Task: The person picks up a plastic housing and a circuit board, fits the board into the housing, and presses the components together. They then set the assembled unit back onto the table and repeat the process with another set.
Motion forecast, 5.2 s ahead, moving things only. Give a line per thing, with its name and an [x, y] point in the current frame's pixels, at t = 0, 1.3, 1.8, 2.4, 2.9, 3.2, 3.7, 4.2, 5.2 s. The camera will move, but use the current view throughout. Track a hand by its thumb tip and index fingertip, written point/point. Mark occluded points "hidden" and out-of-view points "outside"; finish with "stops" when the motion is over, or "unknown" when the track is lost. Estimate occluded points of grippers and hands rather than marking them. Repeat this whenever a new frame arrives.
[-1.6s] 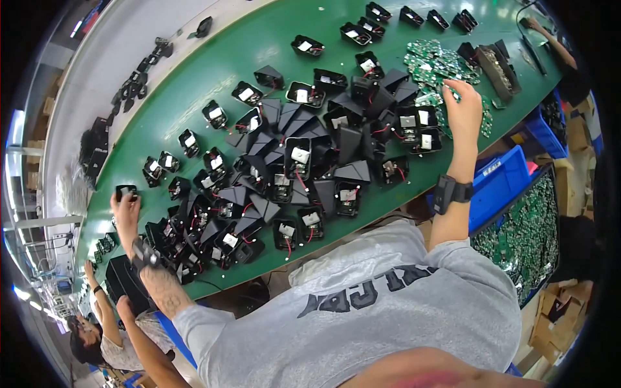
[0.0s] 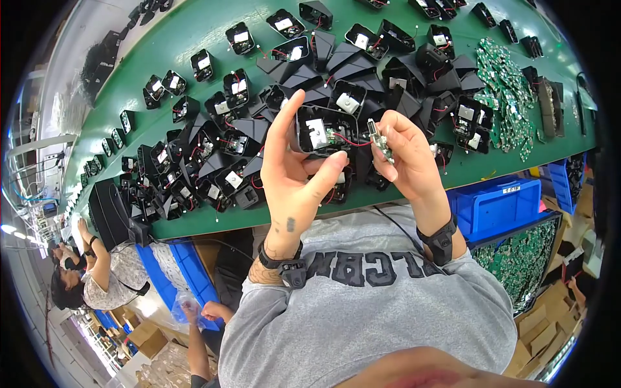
black plastic housing: [325, 131] [358, 154] [338, 137] [325, 137] [332, 143] [334, 144] [337, 146] [340, 150] [349, 147]
green circuit board: [380, 142] [366, 163] [349, 139] [351, 142] [360, 153] hidden hidden hidden [357, 147]
left hand: [345, 158]/[298, 96] [368, 174]/[357, 118] [355, 160]/[328, 106] [350, 158]/[338, 116] [349, 159]/[354, 129] [351, 160]/[364, 133] [353, 165]/[361, 138] [352, 171]/[373, 144] [342, 155]/[342, 117]
right hand: [387, 127]/[383, 137] [374, 140]/[368, 128] [371, 151]/[366, 136] [364, 161]/[368, 158] [362, 164]/[363, 160] [364, 166]/[365, 162] [367, 168]/[368, 164] [362, 170]/[363, 160] [365, 151]/[369, 140]

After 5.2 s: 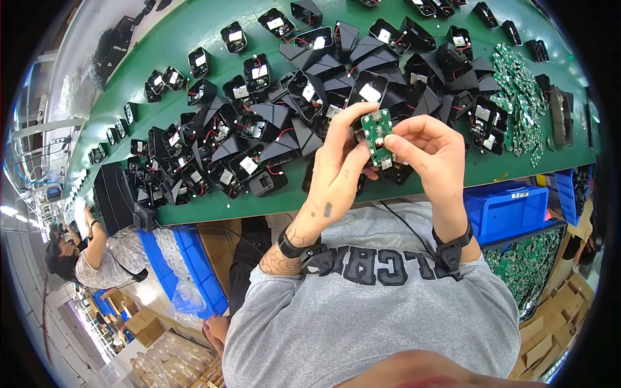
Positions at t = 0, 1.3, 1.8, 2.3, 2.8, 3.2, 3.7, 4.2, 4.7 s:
black plastic housing: [371, 138] [326, 15] [304, 6] [291, 9] stops
green circuit board: [378, 138] [342, 19] [306, 5] [292, 7] stops
green circuit board: hidden hidden [489, 44] [367, 142] [359, 201] [373, 175] [451, 147] [435, 162] [461, 150]
left hand: [365, 144]/[368, 106] [333, 29]/outside [312, 4]/outside [364, 153]/[358, 143] [346, 195]/[344, 211] [365, 173]/[352, 182] [204, 203]/[190, 192] [191, 137]/[183, 129] [133, 128]/[134, 131]
right hand: [388, 141]/[392, 131] [487, 62]/[483, 54] [488, 50]/[497, 52] [398, 142]/[401, 135] [366, 180]/[366, 177] [412, 143]/[406, 128] [455, 155]/[458, 150] [442, 171]/[447, 158] [464, 157]/[473, 149]

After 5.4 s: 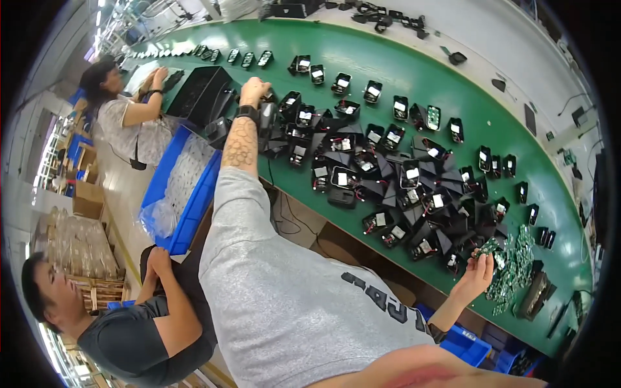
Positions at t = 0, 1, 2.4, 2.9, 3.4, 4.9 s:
black plastic housing: [294, 66] [299, 65] [420, 193] [423, 203] stops
green circuit board: [486, 249] [477, 239] [458, 225] [441, 224] [425, 216] [429, 214]
left hand: [267, 84]/[260, 86] [300, 66]/[289, 60] [424, 214]/[430, 177] [425, 225]/[436, 189] [426, 214]/[427, 189] [425, 214]/[437, 196]
right hand: [484, 259]/[487, 252] [474, 247]/[477, 241] [461, 238]/[458, 231] [445, 233]/[443, 223] [428, 233]/[438, 222] [425, 223]/[431, 221]

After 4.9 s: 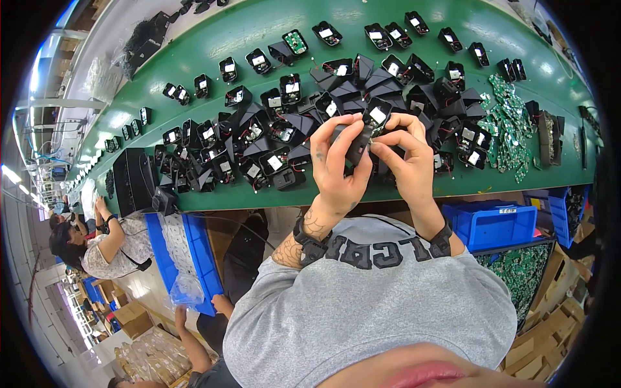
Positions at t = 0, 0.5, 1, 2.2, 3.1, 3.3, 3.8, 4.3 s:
black plastic housing: [351, 144] [358, 148] [358, 149] [360, 149] [356, 163] [360, 162] [365, 153] [365, 136]
green circuit board: [369, 142] [378, 138] [378, 139] [378, 139] [377, 148] [381, 146] [386, 153] [370, 142]
left hand: [363, 146]/[357, 122] [366, 156]/[366, 130] [366, 152]/[363, 127] [370, 157]/[367, 129] [367, 164]/[360, 137] [370, 164]/[360, 136] [375, 169]/[369, 121] [361, 148]/[360, 108]
right hand: [375, 151]/[379, 144] [374, 153]/[376, 145] [376, 152]/[376, 145] [374, 150]/[377, 128] [374, 160]/[379, 136] [377, 156]/[383, 133] [398, 151]/[393, 147] [381, 150]/[389, 143]

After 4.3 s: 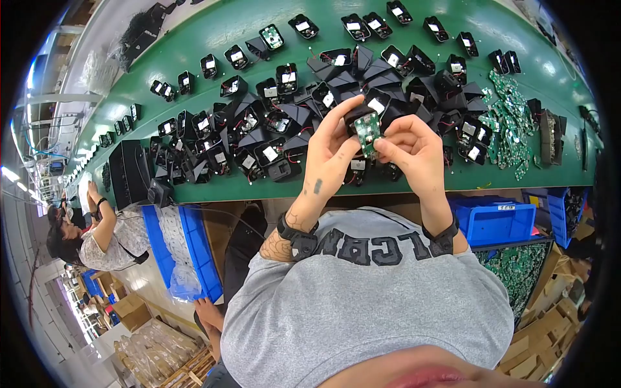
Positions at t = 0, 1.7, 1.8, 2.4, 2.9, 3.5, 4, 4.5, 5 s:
black plastic housing: [362, 128] [377, 145] [377, 146] [376, 142] [374, 139] [308, 90] [216, 30] [210, 40] [210, 40]
green circuit board: [368, 134] [380, 145] [380, 146] [379, 142] [374, 140] [310, 83] [218, 29] [210, 39] [210, 39]
black plastic housing: [168, 92] [168, 92] [168, 92] [168, 92] [168, 92] [168, 92] [168, 92] [172, 78] [173, 73]
black plastic housing: [209, 66] [209, 66] [209, 66] [209, 66] [209, 66] [209, 66] [209, 66] [209, 66] [184, 71]
left hand: [358, 140]/[357, 99] [372, 160]/[368, 107] [366, 164]/[370, 108] [371, 164]/[368, 106] [377, 159]/[374, 106] [332, 94]/[334, 52] [227, 33]/[224, 20] [171, 69]/[155, 68] [193, 72]/[186, 73]
right hand: [379, 143]/[387, 135] [392, 168]/[383, 141] [396, 167]/[385, 143] [395, 167]/[384, 145] [383, 143]/[379, 111] [338, 84]/[330, 55] [366, 11]/[366, 1] [451, 25]/[459, 5] [453, 31]/[466, 24]

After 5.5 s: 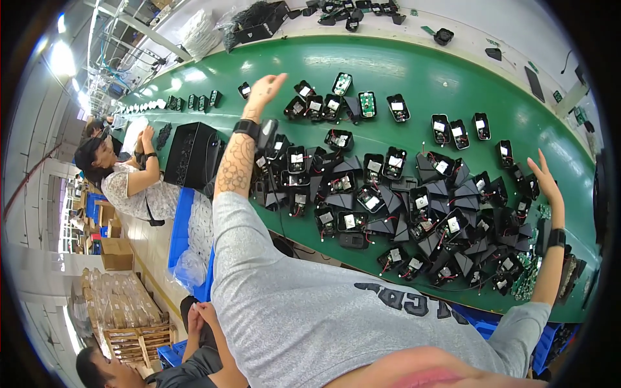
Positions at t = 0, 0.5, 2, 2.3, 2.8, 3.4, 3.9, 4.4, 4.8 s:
black plastic housing: [367, 106] [367, 106] hidden hidden [402, 102] [357, 106] [354, 96] stops
black plastic housing: [342, 85] [342, 85] [342, 85] [342, 85] [342, 85] [323, 82] [335, 86] stops
green circuit board: [342, 84] [342, 84] [342, 84] [342, 84] [342, 84] [322, 81] [336, 85] stops
black plastic housing: [245, 90] [305, 92] hidden hidden hidden hidden hidden hidden hidden
black plastic housing: [332, 107] [332, 107] [373, 126] hidden hidden hidden hidden hidden hidden
black plastic housing: [352, 110] [352, 110] [379, 116] hidden hidden hidden hidden hidden hidden
black plastic housing: [481, 126] [481, 126] [481, 126] [470, 118] hidden hidden hidden hidden hidden
black plastic housing: [505, 153] [505, 153] [494, 144] [493, 144] hidden hidden hidden hidden hidden
left hand: [288, 80]/[280, 80] [299, 89]/[300, 79] [376, 132]/[366, 107] [412, 139]/[403, 117] [388, 95]/[385, 92] [346, 93]/[350, 92] [376, 121]/[371, 110] [454, 160]/[445, 113] [487, 175]/[495, 126]
right hand: [531, 163]/[539, 151] [555, 204]/[562, 186] [485, 151]/[499, 116] [418, 128]/[410, 88] [422, 133]/[402, 111] [402, 114]/[395, 95] [439, 128]/[435, 117] [474, 137]/[475, 124] [516, 143]/[520, 129]

